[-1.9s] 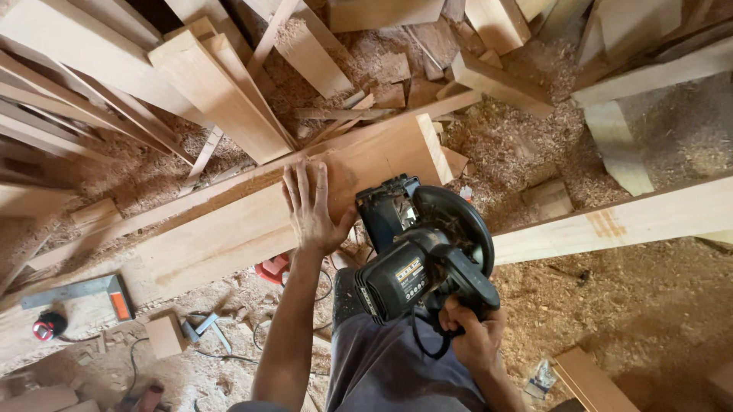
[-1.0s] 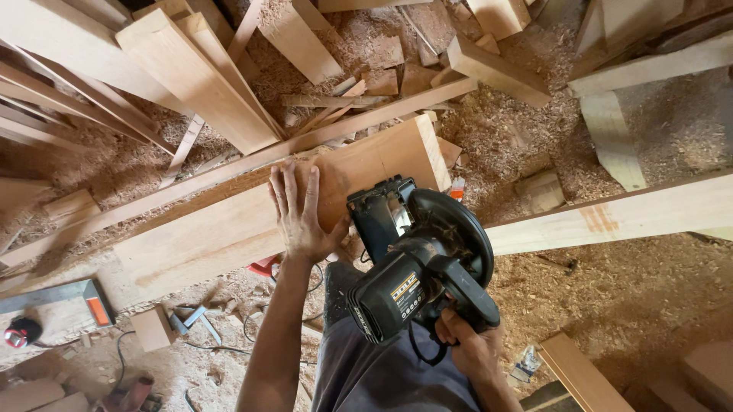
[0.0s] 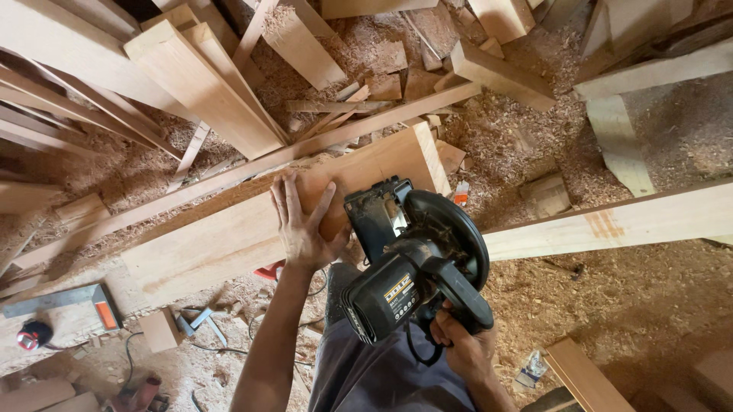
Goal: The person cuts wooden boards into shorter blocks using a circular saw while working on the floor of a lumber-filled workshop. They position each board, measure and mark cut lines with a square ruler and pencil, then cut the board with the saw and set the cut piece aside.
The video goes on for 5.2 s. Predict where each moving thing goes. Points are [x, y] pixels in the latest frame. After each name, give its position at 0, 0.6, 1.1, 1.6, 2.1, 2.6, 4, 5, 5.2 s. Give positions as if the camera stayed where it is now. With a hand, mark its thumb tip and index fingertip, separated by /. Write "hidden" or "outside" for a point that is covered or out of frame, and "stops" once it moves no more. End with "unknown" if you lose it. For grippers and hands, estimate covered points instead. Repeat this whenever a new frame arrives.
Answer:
black circular saw: [417, 263] [412, 255] [407, 246] [402, 234] [397, 224] [395, 213] [465, 177] [485, 261] [471, 280]
short wooden block: [369, 175] [364, 172] [358, 168] [340, 173] [327, 180] [322, 183] [344, 188] [121, 284] [113, 286]
left hand: [347, 223]/[333, 185] [348, 224]/[336, 191] [347, 224]/[334, 190] [347, 224]/[333, 190] [349, 223]/[332, 190] [351, 227]/[332, 188] [337, 210]/[296, 176] [160, 280]/[108, 295] [156, 281]/[106, 293]
right hand: [443, 314]/[446, 304] [440, 307]/[442, 298] [436, 297]/[439, 288] [428, 285]/[429, 276] [424, 274]/[427, 265] [421, 263]/[424, 253] [472, 244]/[481, 224] [471, 291]/[473, 277] [453, 325]/[452, 311]

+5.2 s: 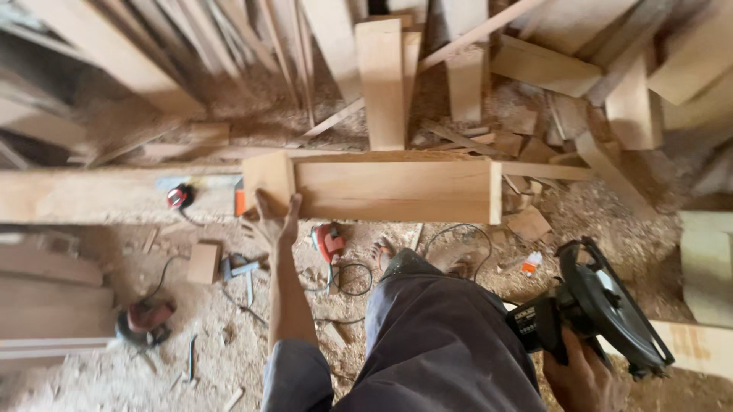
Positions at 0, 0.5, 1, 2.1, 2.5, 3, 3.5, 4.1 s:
black circular saw: [586, 311] [597, 341] [625, 326] [531, 257] [525, 254] [521, 256] [524, 252] [523, 245]
short wooden block: [269, 183] [247, 189] stops
wide wooden board: [389, 190] [397, 187] [443, 181] [458, 180] [459, 176] [464, 172] [461, 174] [457, 175]
left hand: [301, 195]/[252, 189] [354, 219]/[328, 166] [418, 227]/[425, 157] [471, 201]/[452, 155] [467, 211]/[458, 157] [466, 212]/[460, 157] [469, 210]/[467, 162] [469, 210]/[469, 172]
right hand: [549, 348]/[554, 333] [550, 372]/[569, 346] [582, 365]/[594, 338] [550, 305]/[553, 291] [541, 307]/[549, 298] [539, 311]/[542, 295] [541, 308]/[545, 289] [542, 300]/[549, 289]

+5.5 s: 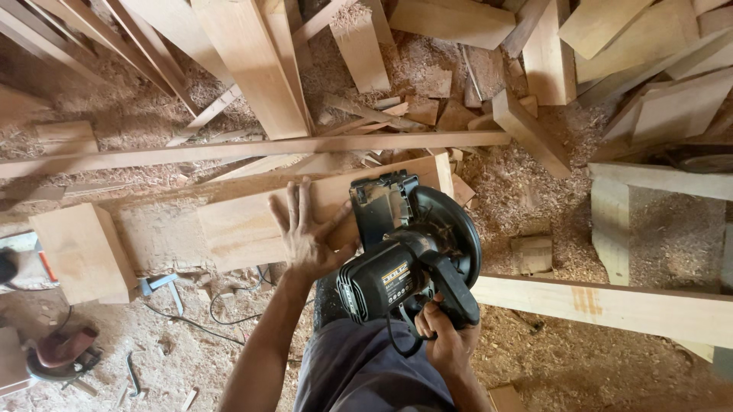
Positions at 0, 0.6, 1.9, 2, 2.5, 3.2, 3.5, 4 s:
black circular saw: [408, 250] [401, 245] [369, 183] [361, 149] [513, 204] [502, 222] [479, 231] [471, 232]
wide wooden board: [325, 212] [322, 214] [265, 224] [270, 221] [311, 214] [340, 208] [328, 210] [316, 213]
left hand: [356, 241]/[349, 204] [330, 229]/[347, 205] [349, 241]/[333, 202] [349, 238]/[337, 203] [343, 236]/[324, 189] [334, 245]/[315, 190] [329, 245]/[310, 191] [336, 222]/[327, 186]
right hand: [433, 309]/[435, 299] [425, 293]/[429, 284] [397, 224]/[396, 218] [389, 201]/[395, 185] [513, 205]/[535, 186] [480, 210]/[486, 194] [461, 198]/[478, 191] [418, 198]/[410, 193]

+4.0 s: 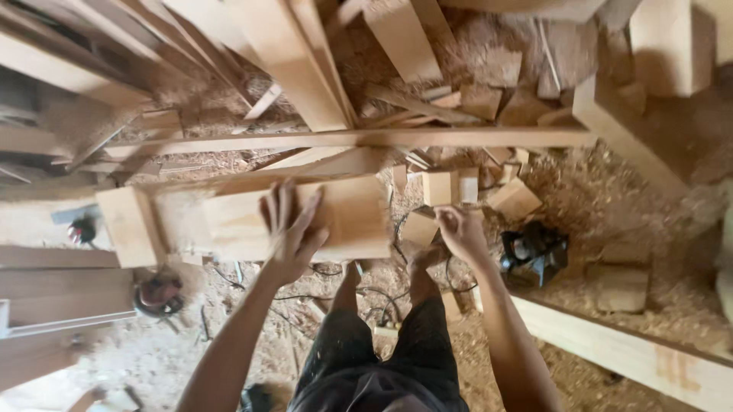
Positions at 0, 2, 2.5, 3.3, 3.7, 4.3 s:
wide wooden board: [298, 220] [269, 227] stops
steel try square with orange handle: [76, 214] [76, 214] [72, 219] [54, 209] [129, 191] [288, 240]
black pencil: hidden hidden hidden hidden [394, 297] [358, 258]
left hand: [327, 229]/[319, 190] [85, 232]/[83, 233] [109, 223]/[102, 218] [85, 203]/[82, 212] [88, 236]/[114, 227] [236, 251]/[237, 260]

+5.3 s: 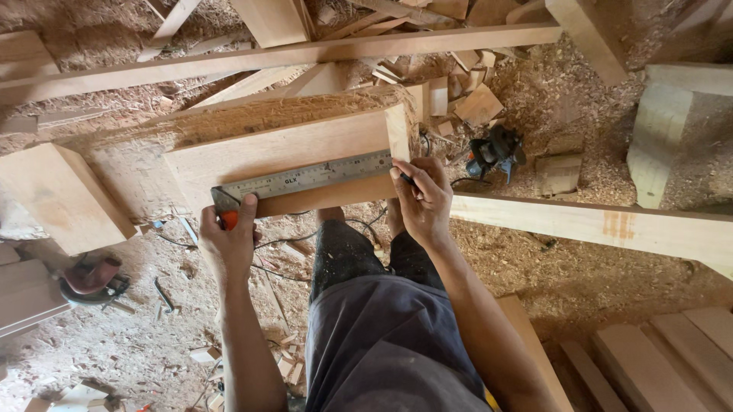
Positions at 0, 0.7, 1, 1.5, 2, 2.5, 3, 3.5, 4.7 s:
steel try square with orange handle: [300, 179] [301, 176] [303, 176] [293, 179] [294, 178] [303, 175] [302, 171] [298, 162] [334, 175]
black pencil: [408, 180] [418, 179] [432, 143] [388, 145] [384, 150] [469, 144] [482, 204] [484, 216] [426, 202]
left hand: [251, 195]/[238, 211] [253, 193]/[238, 210] [256, 193]/[241, 213] [258, 192]/[244, 215] [256, 192]/[243, 212] [257, 190]/[240, 209] [254, 190]/[240, 208] [243, 175]/[218, 179] [315, 117]/[296, 83]
right hand: [394, 173]/[396, 161] [402, 169]/[403, 162] [417, 147]/[410, 155] [354, 153]/[356, 148] [349, 157]/[352, 150] [436, 138]/[428, 141] [458, 191]/[453, 192] [459, 202]/[454, 201] [410, 191]/[405, 180]

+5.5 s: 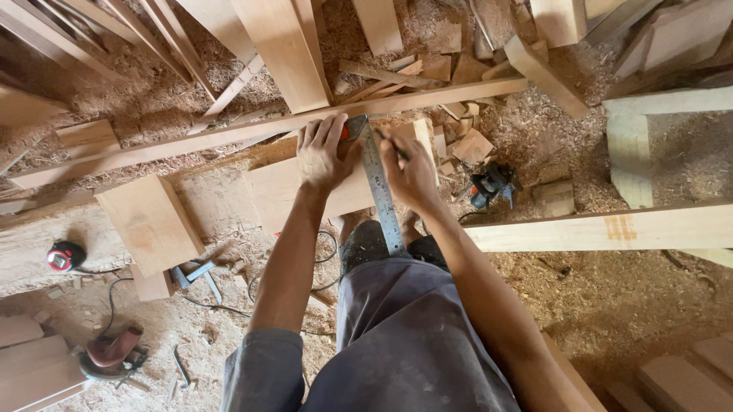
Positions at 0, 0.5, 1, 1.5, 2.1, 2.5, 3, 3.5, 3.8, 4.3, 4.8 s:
short wooden block: [150, 224] [150, 224] [150, 224] [153, 217] [368, 183] [367, 170] stops
steel try square with orange handle: [378, 183] [377, 179] [350, 215] [348, 246] [395, 248] [394, 249] [345, 192] [333, 195] stops
black pencil: [393, 145] [395, 129] [402, 209] [387, 262] [428, 269] [432, 269] [429, 173] [427, 184] [426, 184] [425, 185] [426, 165]
left hand: [364, 137]/[345, 111] [362, 137]/[345, 111] [329, 226]/[308, 205] [200, 224]/[131, 226] [343, 194]/[346, 157] [350, 171]/[349, 171] [305, 217]/[302, 228] [301, 217]/[287, 229] [303, 215]/[285, 230] stops
right hand: [386, 143]/[386, 132] [381, 129]/[385, 143] [390, 237]/[392, 213] [390, 266]/[387, 243] [433, 273]/[430, 250] [436, 273]/[432, 248] [424, 177]/[426, 153] [410, 173]/[409, 162] [410, 173]/[409, 161] [408, 173]/[408, 163] [419, 166]/[418, 163]

